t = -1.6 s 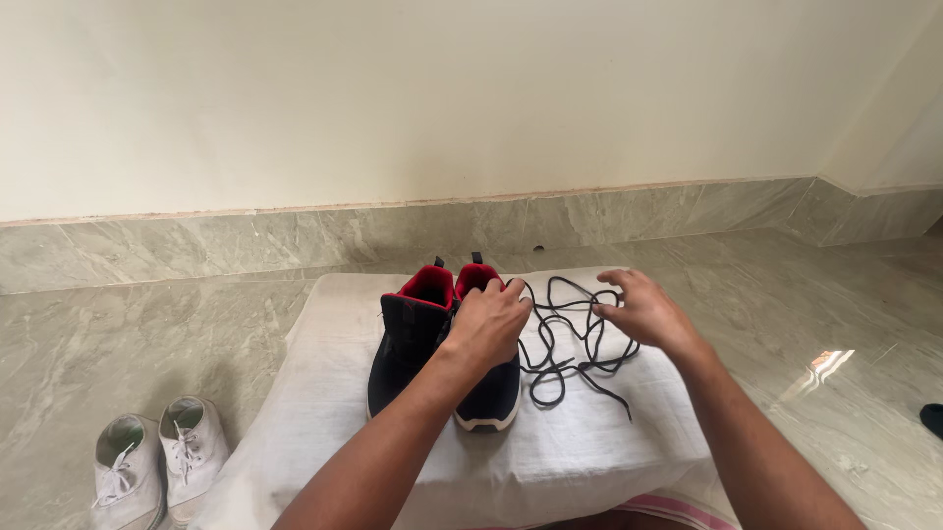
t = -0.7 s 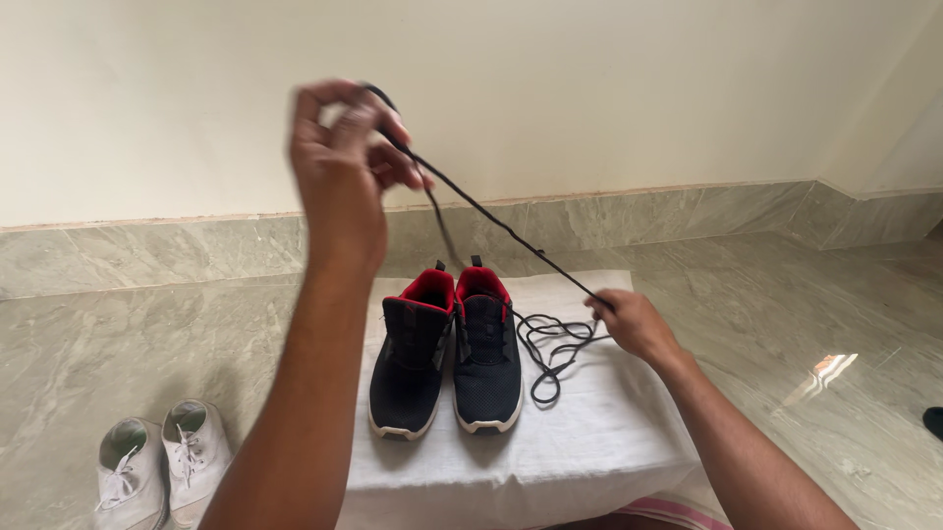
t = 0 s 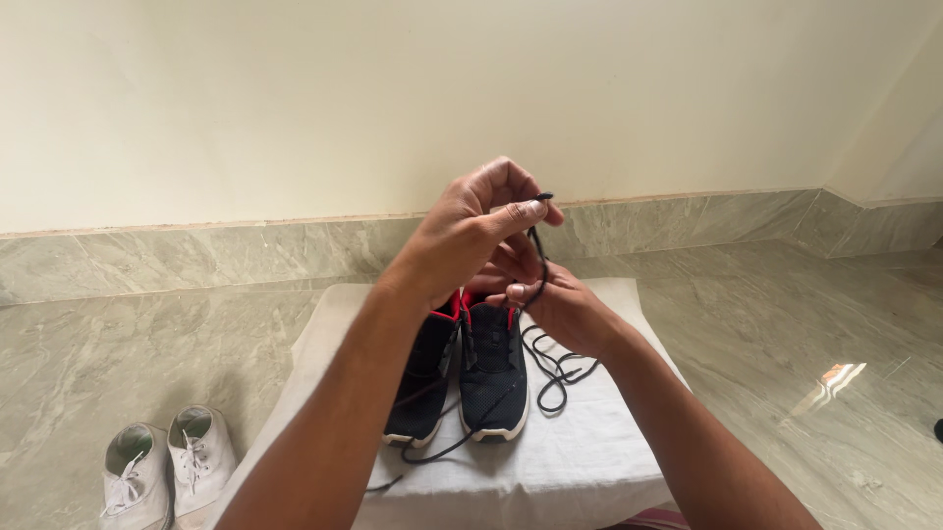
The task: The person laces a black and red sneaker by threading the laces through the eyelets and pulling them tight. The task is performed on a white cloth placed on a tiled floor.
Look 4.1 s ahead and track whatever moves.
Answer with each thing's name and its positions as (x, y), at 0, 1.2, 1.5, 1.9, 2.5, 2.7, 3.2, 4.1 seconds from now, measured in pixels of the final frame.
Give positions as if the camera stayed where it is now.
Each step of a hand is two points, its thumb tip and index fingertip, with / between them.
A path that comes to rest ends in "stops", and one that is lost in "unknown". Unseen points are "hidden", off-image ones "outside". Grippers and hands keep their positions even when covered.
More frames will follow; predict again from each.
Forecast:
black and red sneaker: (423, 375) (423, 375) (397, 361) (420, 370) (428, 365) (428, 376) (403, 355) (422, 407)
black and red sneaker: (494, 368) (494, 368) (478, 357) (495, 359) stops
black shoelace: (539, 265) (582, 396) (578, 398) (584, 401) (582, 351) (590, 366) (598, 386) (586, 388)
left hand: (535, 203)/(537, 203) (373, 318)/(393, 281) (403, 341)/(402, 320) (424, 374)/(423, 355) (421, 290)/(422, 290) (462, 325)/(433, 294) (356, 318)/(348, 307) (391, 392)/(399, 344)
right hand: (522, 283)/(492, 254) (521, 345)/(500, 304) (503, 358)/(494, 330) (521, 360)/(508, 340) (573, 256)/(558, 261) (567, 292)/(574, 291) (563, 339)/(581, 333) (565, 344)/(578, 345)

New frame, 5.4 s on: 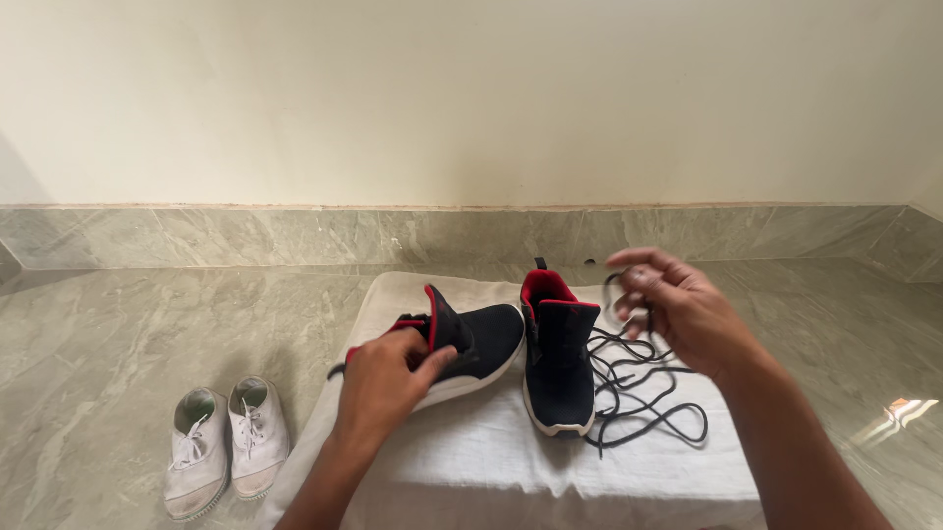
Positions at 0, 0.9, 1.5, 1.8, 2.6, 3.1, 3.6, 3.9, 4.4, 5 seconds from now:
black and red sneaker: (446, 353) (449, 357) (464, 345) (472, 367) stops
black and red sneaker: (557, 356) (556, 355) (669, 328) (675, 337) (683, 341) stops
black shoelace: (651, 375) (658, 393) (660, 407) (653, 418) (629, 396) (514, 258) (567, 310) (555, 256) (690, 348) (566, 430)
left hand: (449, 358)/(423, 358) (449, 374)/(433, 363) (458, 356)/(446, 350) (471, 384)/(461, 369) (522, 326)/(544, 338) (331, 230)/(357, 241) (551, 302)/(562, 314) (429, 232)/(448, 249) (621, 263)/(634, 277) (465, 336)/(460, 320)
right hand: (632, 271)/(607, 265) (550, 335)/(559, 334) (693, 290)/(700, 286) (691, 326)/(695, 322) (585, 309)/(575, 305) (657, 275)/(649, 278) (593, 316)/(582, 311) (734, 292)/(714, 294) (873, 246)/(846, 228) (568, 335)/(557, 333)

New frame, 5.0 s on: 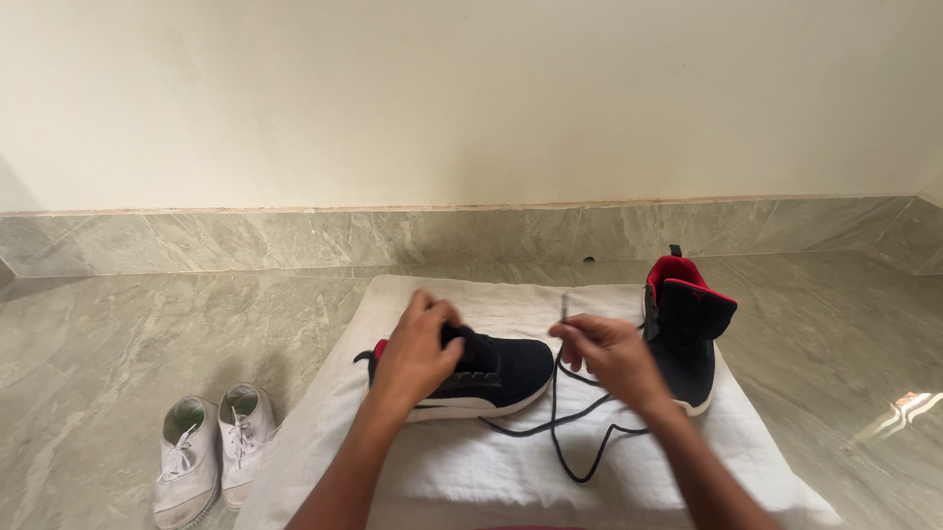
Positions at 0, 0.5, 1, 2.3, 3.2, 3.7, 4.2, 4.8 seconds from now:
black and red sneaker: (463, 377) (469, 369) (486, 370) (475, 374) (474, 378) (469, 381) (463, 380) (474, 392)
black shoelace: (563, 434) (564, 442) (574, 450) (568, 448) (569, 455) (566, 452) (455, 345) (526, 364)
left hand: (457, 340)/(452, 323) (452, 339)/(460, 336) (495, 404)/(482, 381) (483, 386)/(481, 382) (485, 386)/(480, 377) (465, 339)/(462, 346) (294, 243)/(295, 240) (367, 263)/(365, 246)
right hand: (564, 336)/(553, 334) (527, 366)/(521, 352) (519, 377)/(517, 367) (502, 393)/(504, 386) (509, 382)/(506, 376) (506, 386)/(502, 375) (537, 383)/(528, 369) (581, 309)/(584, 304)

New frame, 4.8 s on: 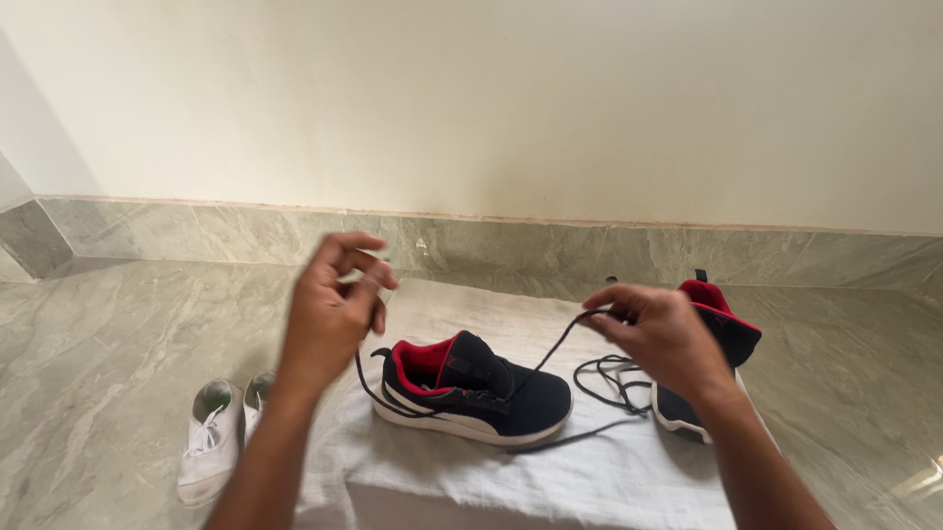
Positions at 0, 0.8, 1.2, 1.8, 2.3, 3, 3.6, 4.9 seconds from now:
black shoelace: (530, 374) (533, 239) (541, 260) (564, 385) (541, 390) (530, 376) (593, 402) (598, 416)
left hand: (382, 264)/(381, 247) (444, 235)/(444, 248) (432, 274)/(434, 283) (506, 347)/(506, 344) (487, 362)/(486, 356) (480, 356)/(487, 352) (480, 357)/(480, 354) (486, 364)/(486, 362)
right hand: (590, 323)/(593, 319) (683, 266)/(675, 266) (719, 254)/(718, 255) (566, 329)/(549, 318) (519, 377)/(520, 364) (522, 371)/(526, 367) (507, 373)/(512, 367) (509, 377)/(506, 368)

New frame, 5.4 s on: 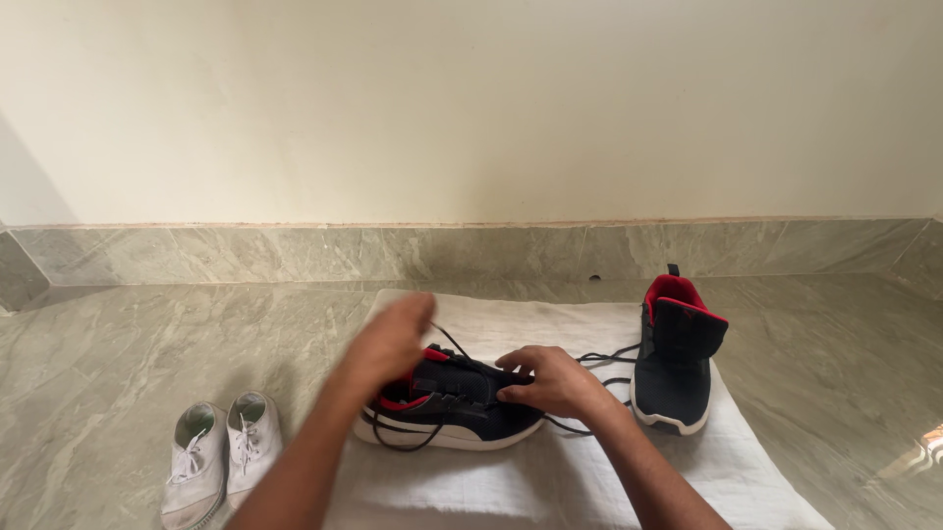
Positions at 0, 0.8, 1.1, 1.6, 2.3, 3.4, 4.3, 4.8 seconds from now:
black and red sneaker: (452, 403) (458, 405) (449, 398) (449, 398) (397, 376) (468, 367) (459, 369) (459, 372)
black shoelace: (457, 346) (481, 300) (481, 316) (474, 301) (432, 266) (433, 203) (421, 182) (425, 191)
left hand: (410, 333)/(426, 330) (476, 307)/(473, 288) (473, 340)/(473, 351) (461, 321)/(470, 334) (439, 215)/(456, 231) (368, 54)/(395, 54) outside/(368, 2) outside
right hand: (501, 395)/(502, 365) (469, 294)/(476, 303) (492, 330)/(487, 319) (511, 340)/(520, 341) (501, 365)/(496, 316) (520, 407)/(523, 349) (509, 413)/(510, 332) (513, 416)/(500, 337)

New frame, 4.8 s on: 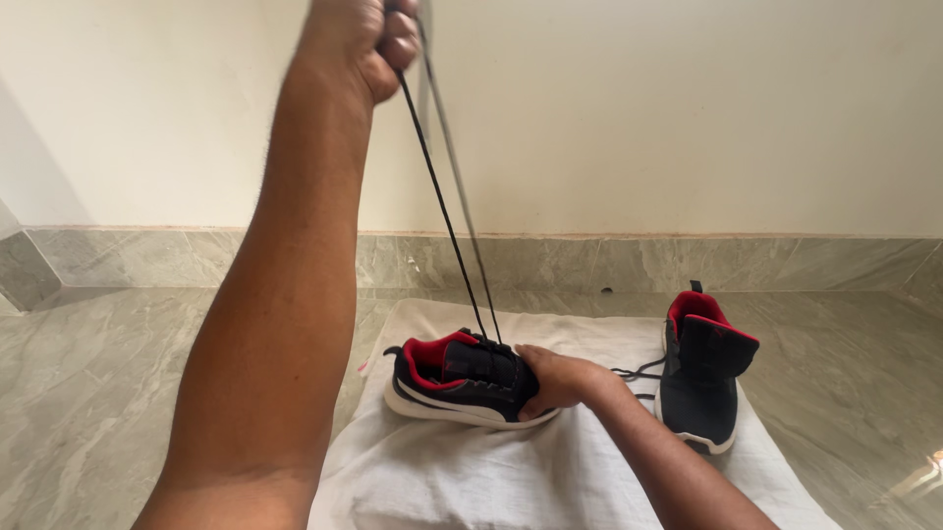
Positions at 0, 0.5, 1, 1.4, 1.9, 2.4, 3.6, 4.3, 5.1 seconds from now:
black shoelace: (448, 199) (431, 238) (487, 309) (464, 331) (457, 309) (432, 274) (537, 232) (512, 215) (451, 200)
left hand: outside (438, 117)/(461, 122) (473, 313)/(479, 320) (476, 336)/(481, 346) (429, 306)/(439, 312) (457, 207)/(453, 216) (460, 126)/(447, 148) (499, 82)/(533, 98) (421, 32)/(461, 52)
right hand: (525, 427)/(512, 346) (484, 316)/(482, 319) (483, 361)/(484, 362) (495, 350)/(488, 352) (496, 383)/(509, 388) (500, 383)/(496, 363) (561, 151)/(544, 147) (542, 91)/(536, 67) (530, 260)/(529, 252)

